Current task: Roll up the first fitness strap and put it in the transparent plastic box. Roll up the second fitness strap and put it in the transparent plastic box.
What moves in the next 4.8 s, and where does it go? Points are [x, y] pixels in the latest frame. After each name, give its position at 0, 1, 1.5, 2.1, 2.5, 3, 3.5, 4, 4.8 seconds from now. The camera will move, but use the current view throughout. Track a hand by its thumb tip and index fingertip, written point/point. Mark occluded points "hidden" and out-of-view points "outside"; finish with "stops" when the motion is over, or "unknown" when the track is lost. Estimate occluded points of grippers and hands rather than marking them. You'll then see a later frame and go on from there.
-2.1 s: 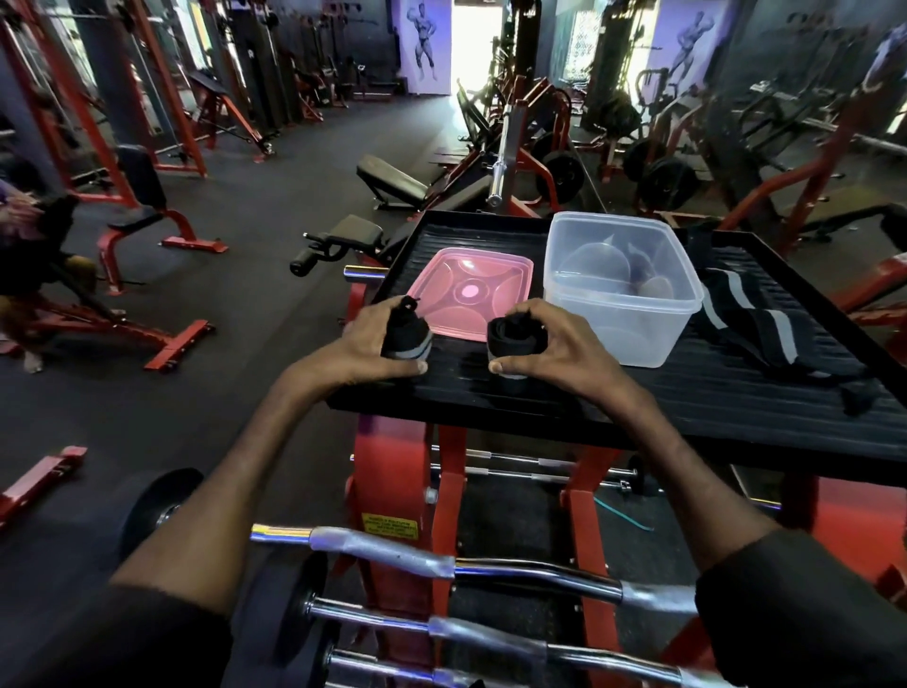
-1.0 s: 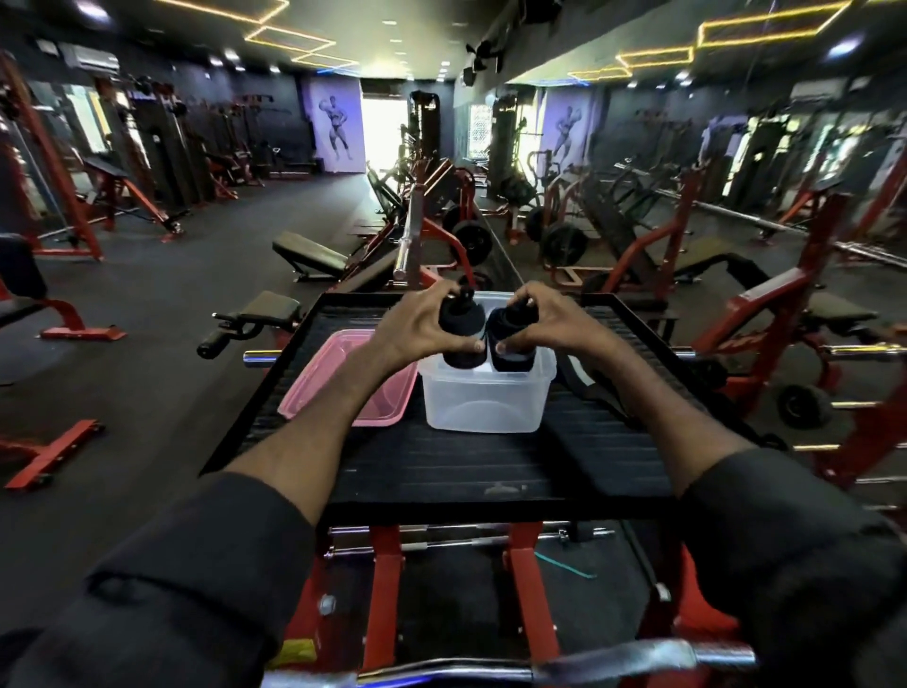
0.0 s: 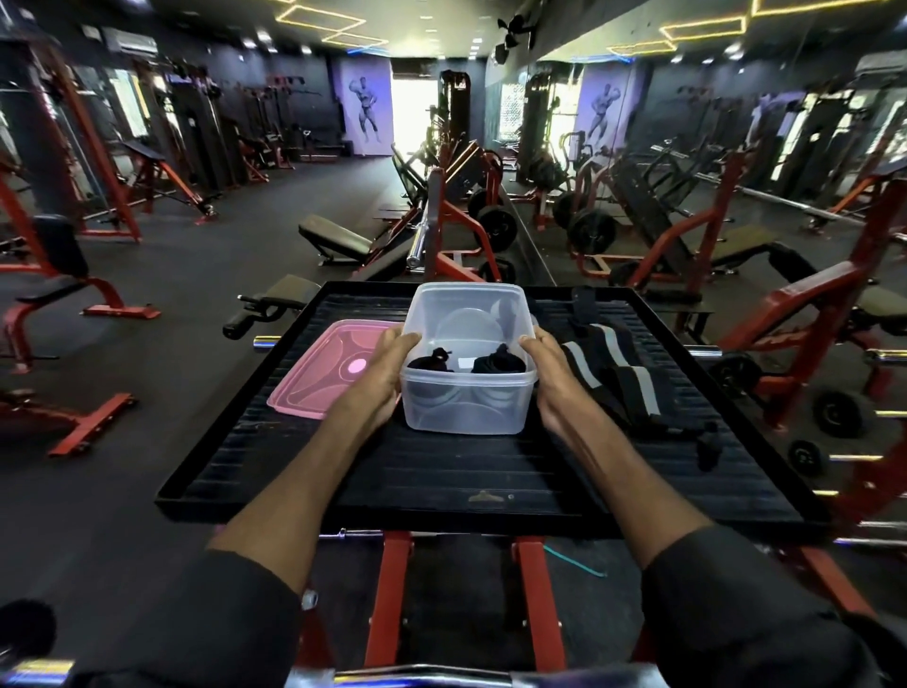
black fitness strap with grey stripe: [584, 365] [584, 365] [585, 359] [614, 353] [593, 421] [578, 449] [579, 438] [587, 413] [621, 396]
black fitness strap with grey stripe: [638, 383] [638, 383] [643, 376] [698, 365] [709, 444] [709, 464] stops
transparent plastic box: [469, 357] [433, 351] stops
left hand: [413, 336]/[415, 333] [605, 366]/[603, 359] [591, 378]/[557, 388] [597, 342]/[594, 357] [584, 408]/[585, 421] [559, 434]/[552, 453] [557, 417]/[548, 429] [564, 369]/[569, 349] [620, 307]/[621, 281]
right hand: [512, 345]/[506, 332] [649, 372]/[648, 360] [656, 395]/[667, 402] [703, 359]/[697, 346] [717, 427]/[702, 406] [668, 432]/[672, 408] [554, 382]/[564, 375] [570, 343]/[583, 354] [656, 277]/[658, 257]

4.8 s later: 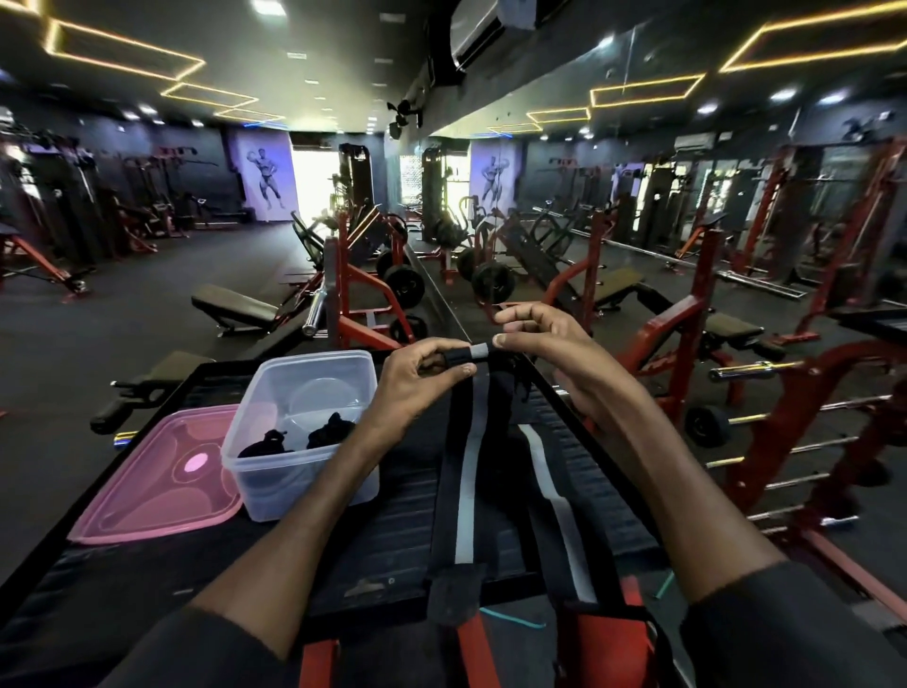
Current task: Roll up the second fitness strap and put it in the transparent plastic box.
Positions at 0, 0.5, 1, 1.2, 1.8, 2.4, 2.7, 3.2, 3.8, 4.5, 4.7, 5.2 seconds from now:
black fitness strap with grey stripe: [469, 461] [462, 464] [459, 465] [460, 463] [456, 425] [457, 399] [483, 513] [481, 556] [483, 556] [487, 558] [488, 562] [488, 569]
left hand: [470, 371]/[469, 347] [458, 380]/[463, 358] [466, 383]/[465, 356] [468, 379]/[466, 352] [457, 325]/[467, 312] [480, 272]/[470, 308] [478, 390]/[485, 404] [462, 436]/[467, 425] [457, 463]/[458, 433] [464, 468]/[467, 451] [465, 475]/[466, 451] [464, 495]/[470, 470]
right hand: [493, 342]/[494, 324] [483, 361]/[478, 357] [488, 374]/[482, 353] [486, 350]/[478, 347] [482, 300]/[479, 292] [514, 197]/[514, 179] [491, 329]/[488, 313] [481, 429]/[480, 417] [477, 429]/[472, 423] [478, 476]/[473, 449] [480, 447]/[473, 431] [482, 480]/[479, 468]

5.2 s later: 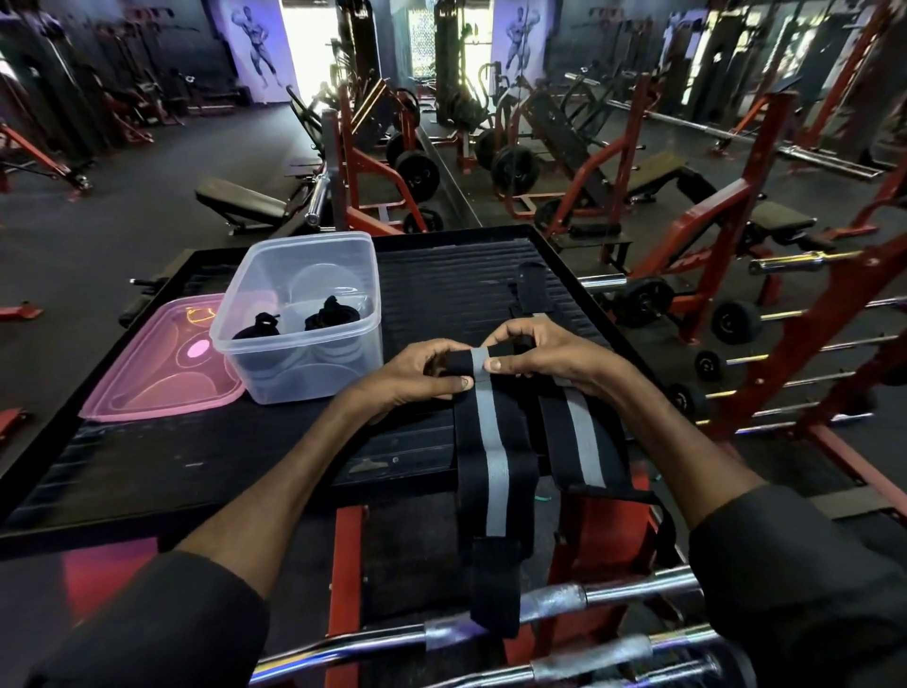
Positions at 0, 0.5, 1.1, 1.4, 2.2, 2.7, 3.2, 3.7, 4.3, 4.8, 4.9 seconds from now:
black fitness strap with grey stripe: [493, 451] [503, 455] [498, 439] [495, 430] [491, 402] [498, 407] [488, 388] [489, 374] [488, 368] [486, 359] [483, 357]
left hand: [470, 381]/[478, 357] [482, 383]/[480, 354] [475, 373]/[475, 345] [475, 362]/[468, 339] [474, 346]/[469, 312] [483, 370]/[479, 343] [477, 360]/[474, 326] [479, 367]/[472, 325] [476, 365]/[483, 337] [483, 373]/[476, 328] [482, 372]/[477, 323]
right hand: [489, 367]/[487, 355] [491, 360]/[481, 344] [485, 364]/[486, 338] [495, 311]/[485, 301] [489, 322]/[484, 309] [498, 362]/[488, 331] [495, 333]/[493, 330] [501, 344]/[494, 315] [491, 356]/[490, 325] [493, 341]/[488, 332] [495, 342]/[490, 342]

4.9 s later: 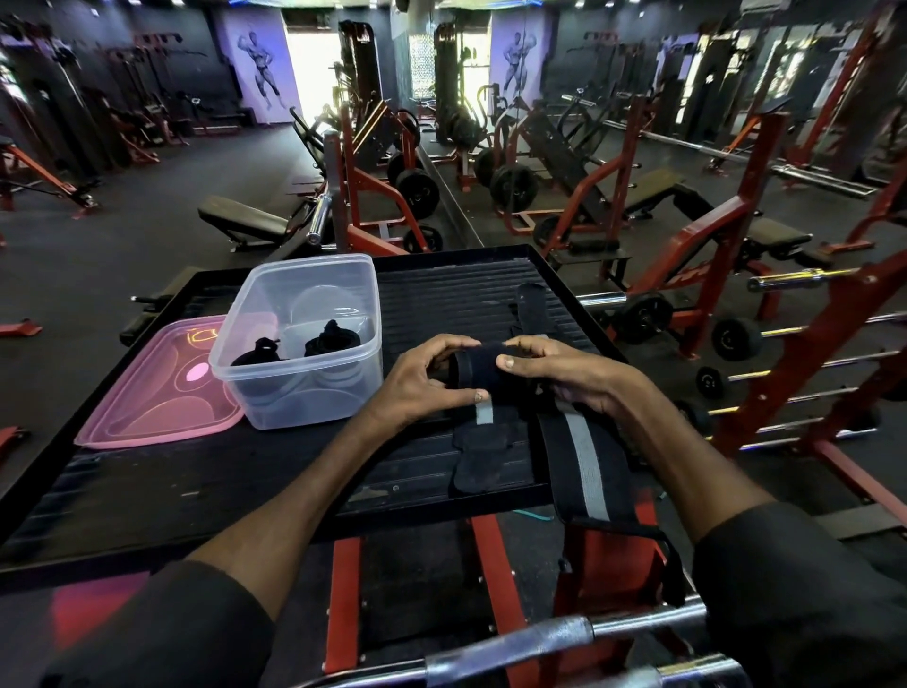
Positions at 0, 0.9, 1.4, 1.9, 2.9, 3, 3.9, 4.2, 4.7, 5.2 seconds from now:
black fitness strap with grey stripe: [485, 382] [485, 369] [478, 354] [469, 354] [445, 344] stops
black fitness strap with grey stripe: [581, 438] [581, 438] [581, 438] [581, 438] [581, 438] [581, 438] [584, 270] [625, 368] [577, 409] [554, 421]
left hand: [483, 396]/[478, 347] [484, 397]/[479, 347] [477, 370]/[468, 337] [477, 384]/[458, 343] [491, 350]/[509, 338] [485, 357]/[504, 344] [554, 267]/[591, 284] [594, 357]/[614, 373] [556, 317]/[558, 309] [502, 322]/[507, 314]
right hand: [496, 366]/[491, 365] [493, 367]/[485, 358] [498, 385]/[489, 332] [471, 365]/[476, 330] [579, 444]/[518, 437] [584, 468]/[529, 466] outside [647, 90]/[657, 31] [558, 309]/[558, 293] [528, 326]/[518, 304]

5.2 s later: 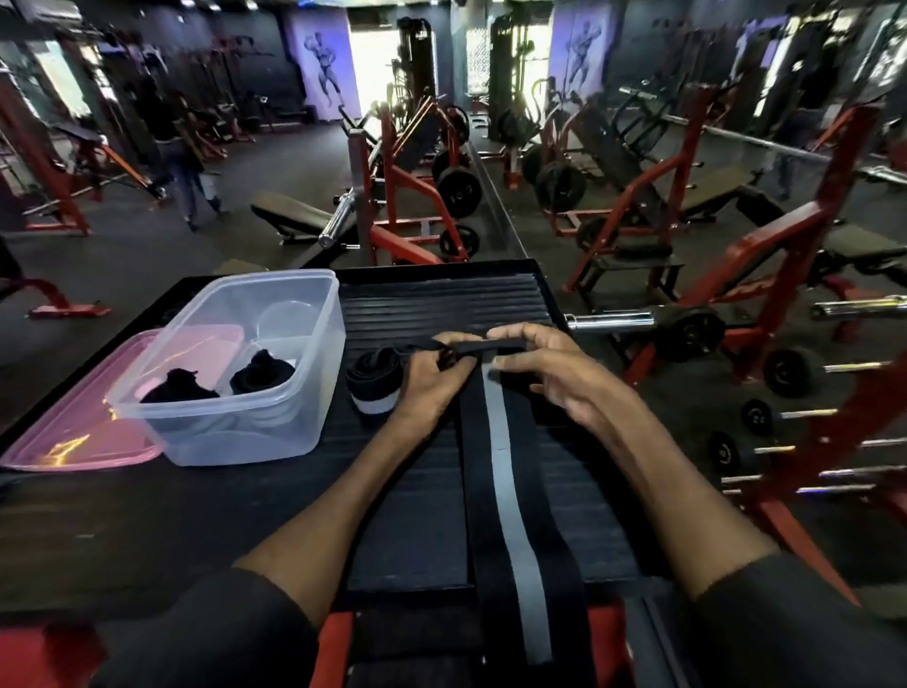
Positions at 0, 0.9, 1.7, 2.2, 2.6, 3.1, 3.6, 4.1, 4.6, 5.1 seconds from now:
black fitness strap with grey stripe: [507, 489] [509, 502] [509, 501] [515, 510] [512, 514] [515, 526] [515, 536] [512, 508] [505, 498] [511, 485]
left hand: [469, 358]/[477, 347] [482, 383]/[483, 360] [474, 384]/[477, 360] [489, 399]/[491, 389] [491, 407]/[487, 382] [488, 421]/[492, 397] [485, 453]/[486, 412] [482, 425]/[478, 392] [484, 427]/[482, 388] [485, 425]/[488, 398]
right hand: [494, 366]/[486, 339] [504, 355]/[499, 360] [489, 356]/[487, 367] [497, 407]/[490, 379] [500, 377]/[496, 390] [509, 422]/[503, 396] [507, 418]/[499, 418] [506, 414]/[504, 381] [504, 391]/[499, 382] [505, 417]/[505, 388]

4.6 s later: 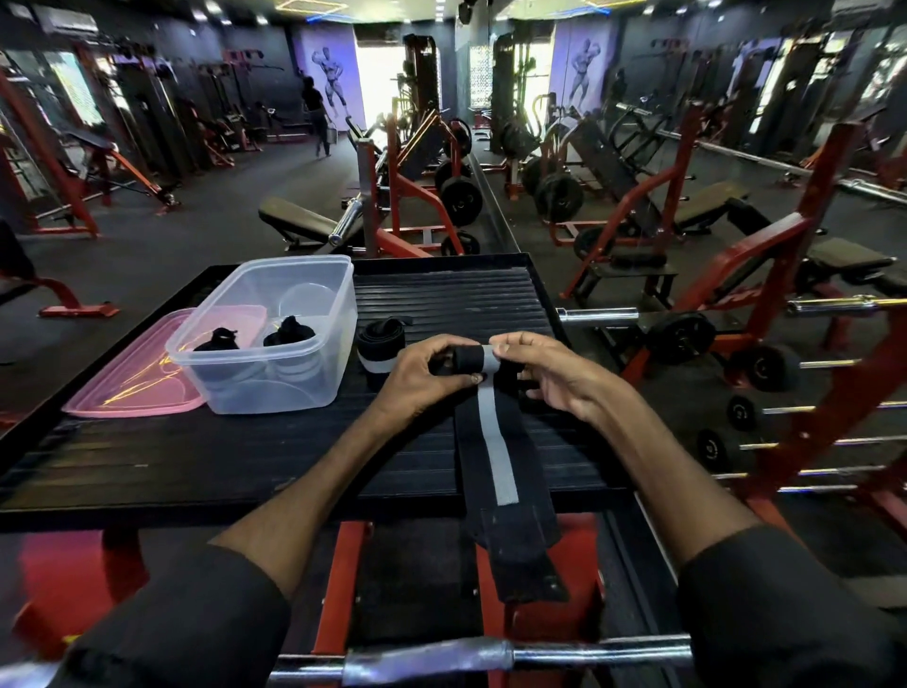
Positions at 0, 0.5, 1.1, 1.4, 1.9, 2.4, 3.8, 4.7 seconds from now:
black fitness strap with grey stripe: [493, 433] [498, 422] [489, 411] [494, 408] [500, 408] [497, 408] [496, 387] [487, 357]
left hand: [477, 381]/[476, 348] [478, 378]/[481, 358] [474, 390]/[473, 349] [475, 389]/[477, 350] [483, 399]/[483, 373] [483, 400]/[478, 361] [491, 403]/[485, 361] [483, 383]/[484, 352]
right hand: [494, 349]/[490, 345] [495, 371]/[496, 349] [492, 353]/[489, 357] [497, 360]/[496, 356] [505, 396]/[496, 357] [496, 359]/[491, 364] [511, 386]/[495, 344] [506, 388]/[501, 336]

